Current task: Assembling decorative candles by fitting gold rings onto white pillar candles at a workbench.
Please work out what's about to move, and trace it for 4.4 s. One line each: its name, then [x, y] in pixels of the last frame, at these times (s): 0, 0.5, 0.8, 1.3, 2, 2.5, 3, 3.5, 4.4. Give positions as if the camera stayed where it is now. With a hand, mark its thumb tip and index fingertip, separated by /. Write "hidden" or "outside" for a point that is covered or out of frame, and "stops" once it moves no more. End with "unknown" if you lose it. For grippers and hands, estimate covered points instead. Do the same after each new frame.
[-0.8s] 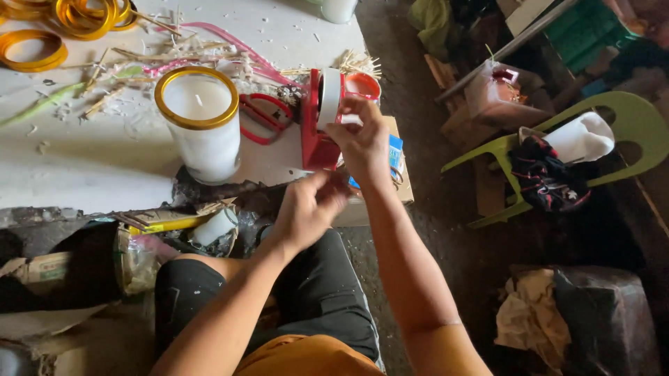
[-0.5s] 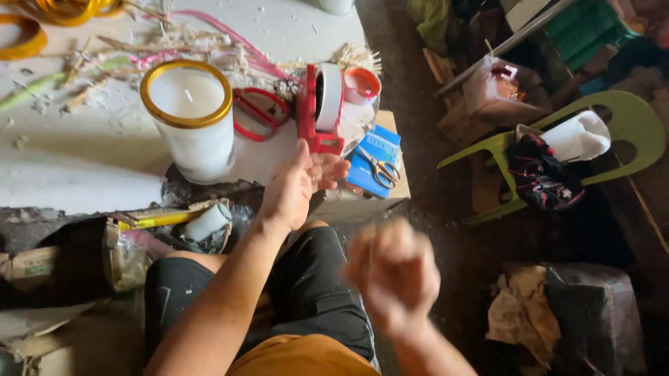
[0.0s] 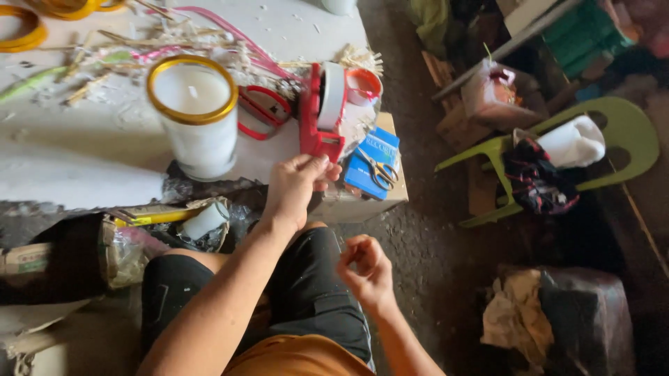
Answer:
white glass candle with gold ring: [198, 118] [198, 118] [199, 120] [203, 124] [201, 127] [178, 113] [175, 123] [182, 115] [186, 113]
left hand: [325, 158]/[335, 163] [137, 135]/[127, 129] [135, 87]/[144, 83] [209, 138]/[121, 77] [231, 166]/[196, 81] [222, 134]/[125, 52] [210, 159]/[157, 55] [225, 137]/[144, 56] [218, 134]/[143, 77]
right hand: [341, 264]/[348, 247] [305, 162]/[300, 158] [296, 151]/[289, 142] [287, 189]/[281, 173] [234, 103]/[240, 95] [231, 165]/[230, 161] [206, 123]/[220, 71] [217, 89]/[204, 55] [196, 120]/[205, 65]

